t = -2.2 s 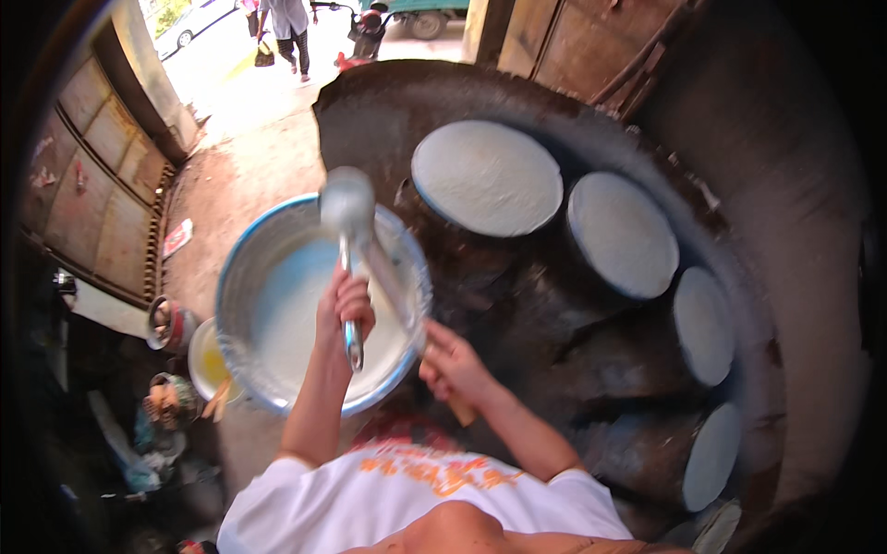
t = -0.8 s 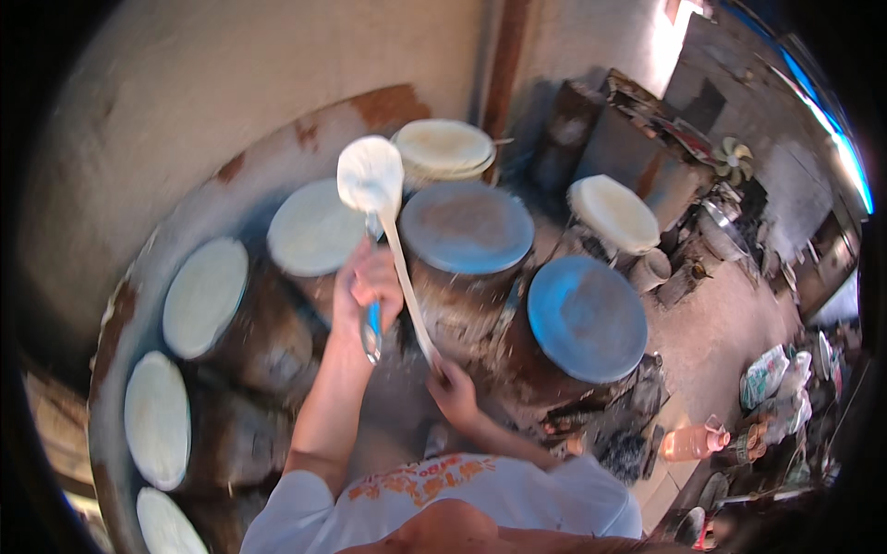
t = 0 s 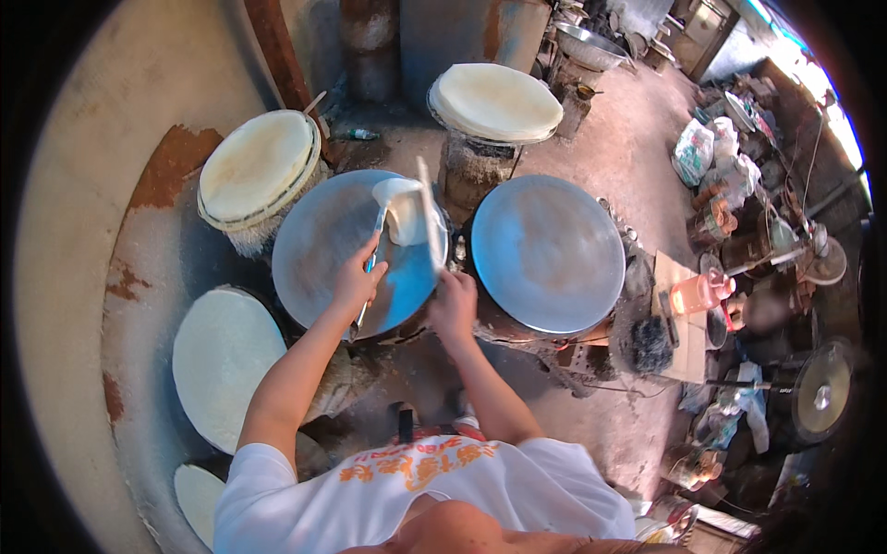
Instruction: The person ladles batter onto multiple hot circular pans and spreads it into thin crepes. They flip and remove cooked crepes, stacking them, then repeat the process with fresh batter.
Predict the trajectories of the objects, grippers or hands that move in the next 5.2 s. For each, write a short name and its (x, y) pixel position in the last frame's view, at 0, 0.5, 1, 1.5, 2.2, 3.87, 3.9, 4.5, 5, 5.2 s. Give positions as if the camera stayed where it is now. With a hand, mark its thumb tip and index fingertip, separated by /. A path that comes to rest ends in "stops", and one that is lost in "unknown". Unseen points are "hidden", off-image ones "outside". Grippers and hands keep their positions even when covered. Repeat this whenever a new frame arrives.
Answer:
metal ladle: (380, 229) (339, 209) (295, 224) (280, 254) (291, 314) (316, 353) (313, 352) (233, 329) (225, 386) (237, 388)
long flat spreader stick: (432, 229) (404, 250) (403, 223) (381, 214) (349, 254) (381, 259) (386, 257) (340, 329) (380, 300) (361, 339)
left hand: (383, 267)/(376, 238) (328, 247)/(335, 219) (294, 268)/(292, 238) (293, 301)/(280, 272) (330, 355)/(302, 335) (337, 385)/(312, 370) (340, 388)/(315, 371) (250, 375)/(240, 343) (250, 427)/(237, 385) (255, 427)/(243, 387)
right hand: (441, 304)/(445, 277) (422, 316)/(420, 290) (425, 294)/(416, 274) (422, 263)/(408, 249) (403, 257)/(386, 253) (436, 232)/(413, 230) (444, 233)/(422, 233) (374, 352)/(370, 337) (380, 330)/(384, 318) (383, 349)/(381, 336)

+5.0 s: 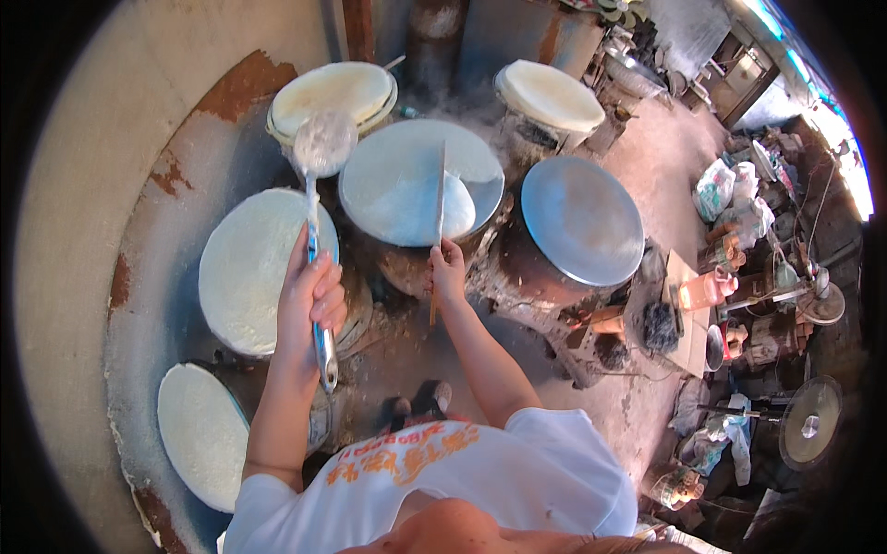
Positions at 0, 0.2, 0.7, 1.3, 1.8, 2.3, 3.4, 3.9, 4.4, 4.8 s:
metal ladle: (312, 215) (317, 227) (402, 194) (454, 173) (445, 200) (467, 206) (620, 217) (586, 189) (546, 186) (541, 208)
long flat spreader stick: (439, 222) (413, 254) (442, 243) (486, 208) (496, 232) (469, 214) (627, 241) (617, 228) (608, 201) (583, 193)
left hand: (325, 257)/(319, 223) (324, 266)/(317, 235) (412, 225)/(399, 200) (444, 185)/(450, 191) (443, 206)/(442, 216) (467, 226)/(478, 254) (625, 228)/(614, 214) (585, 211)/(583, 191) (547, 219)/(543, 196) (554, 242)/(540, 217)
right hand: (434, 247)/(438, 240) (432, 266)/(432, 255) (491, 265)/(484, 254) (525, 240)/(519, 231) (517, 269)/(510, 262) (509, 252)/(500, 239) (614, 288)/(623, 272) (611, 278)/(614, 260) (621, 261)/(619, 244) (608, 238)/(600, 230)

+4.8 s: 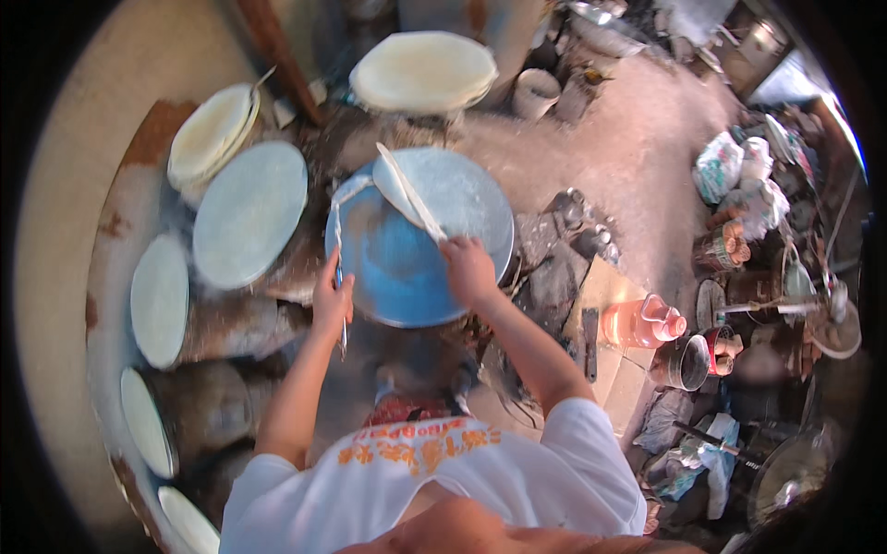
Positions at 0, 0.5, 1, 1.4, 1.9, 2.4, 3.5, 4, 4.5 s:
metal ladle: (338, 235) (331, 258) (345, 286) (331, 308) (367, 336) (252, 302) (280, 324) (375, 280) (423, 267)
long flat spreader stick: (416, 201) (465, 197) (416, 191) (403, 240) (469, 257) (334, 289) (440, 316) (460, 339) (490, 279)
left hand: (353, 277)/(341, 246) (354, 308)/(332, 278) (358, 343)/(341, 313) (348, 366)/(330, 337) (372, 382)/(359, 349) (268, 332)/(265, 294) (311, 355)/(297, 307) (391, 310)/(369, 264) (408, 287)/(409, 258)
right hand: (456, 258)/(446, 247) (496, 256)/(483, 239) (470, 223)/(457, 217) (473, 248)/(457, 240) (520, 283)/(502, 269) (347, 317)/(348, 305) (451, 337)/(452, 319) (507, 342)/(499, 326) (510, 332)/(511, 309)

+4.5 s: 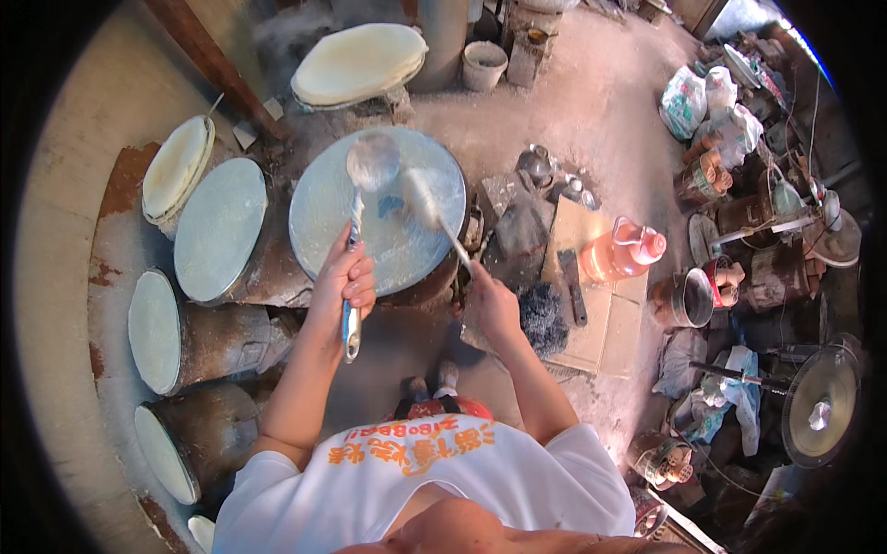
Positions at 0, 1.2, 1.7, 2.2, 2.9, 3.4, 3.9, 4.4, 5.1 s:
metal ladle: (358, 222) (257, 440) outside outside outside outside outside outside hidden
long flat spreader stick: (449, 235) (357, 272) outside outside outside outside outside outside (194, 546)
thin round crepe: outside outside outside outside outside outside outside outside (254, 540)
left hand: (353, 248)/(354, 223) (299, 480)/(284, 469) outside outside outside outside outside outside outside
right hand: (481, 284)/(477, 261) (430, 309)/(417, 295) (313, 532)/(305, 529) outside outside outside outside outside (203, 525)/(198, 520)

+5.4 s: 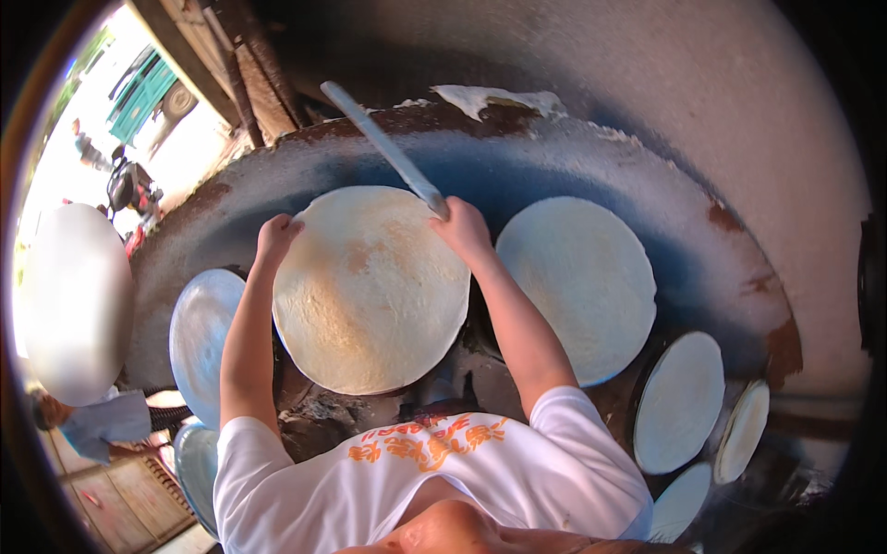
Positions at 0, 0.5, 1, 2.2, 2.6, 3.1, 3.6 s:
long flat spreader stick: (388, 152) (618, 208) (742, 469) (745, 458) (377, 466) (247, 456) (290, 475)
thin round crepe: (371, 288) (410, 405) (634, 507) (741, 440) stops
thin round crepe: (393, 361) (416, 403) hidden hidden hidden hidden hidden
left hand: (298, 227)/(291, 228) (316, 459)/(321, 458) (682, 480)/(685, 474) (570, 484)/(575, 467) (276, 455)/(269, 450) (279, 485)/(271, 472) (266, 455)/(266, 451)
right hand: (435, 221)/(447, 214) (525, 332)/(546, 321) (658, 516)/(667, 511) (700, 482)/(701, 476) (461, 501)/(450, 492) (261, 454)/(260, 445) (297, 479)/(286, 467)

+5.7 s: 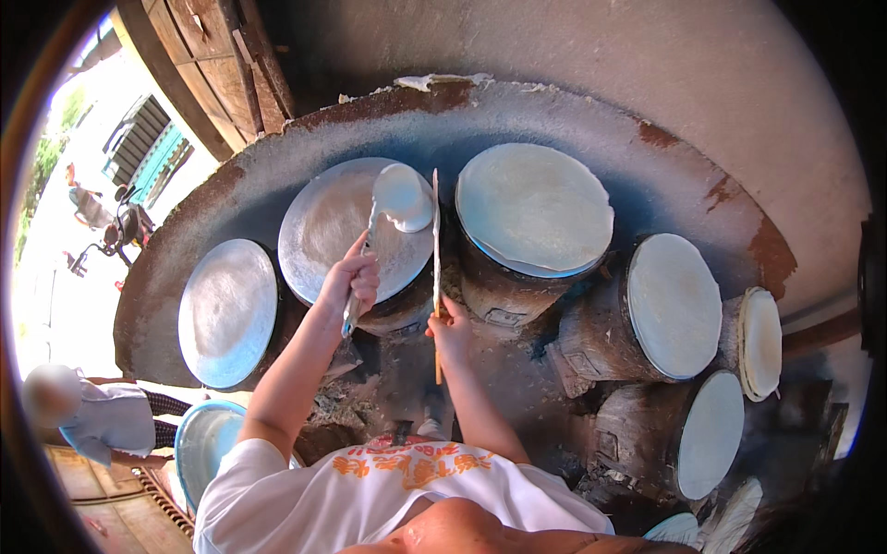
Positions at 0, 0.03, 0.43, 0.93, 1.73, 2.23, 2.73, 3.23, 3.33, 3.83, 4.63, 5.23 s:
metal ladle: (371, 229) (375, 233) (355, 188) (319, 209) (276, 237) (284, 253) (283, 264) (277, 297) (277, 309) (304, 314) (228, 327) (212, 364)
long flat spreader stick: (437, 270) (436, 271) (407, 211) (412, 221) (378, 206) (367, 202) (340, 206) (332, 231) (341, 231) (346, 218) (297, 302) (350, 318)
left hand: (364, 255)/(371, 230) (370, 261)/(374, 233) (342, 229)/(351, 198) (317, 245)/(319, 212) (273, 261)/(273, 246) (287, 277)/(285, 258) (309, 287)/(283, 284) (311, 318)/(282, 310) (313, 330)/(283, 320) (336, 349)/(308, 332) (238, 369)/(235, 332) (238, 414)/(221, 376)
right hand: (431, 318)/(437, 295) (428, 319)/(435, 296) (417, 271)/(420, 246) (417, 283)/(414, 262) (405, 245)/(396, 230) (410, 219)/(396, 211) (398, 217)/(383, 215) (395, 223)/(376, 225) (402, 216)/(384, 218) (410, 212)/(389, 212) (315, 323)/(316, 316) (366, 342)/(366, 327)

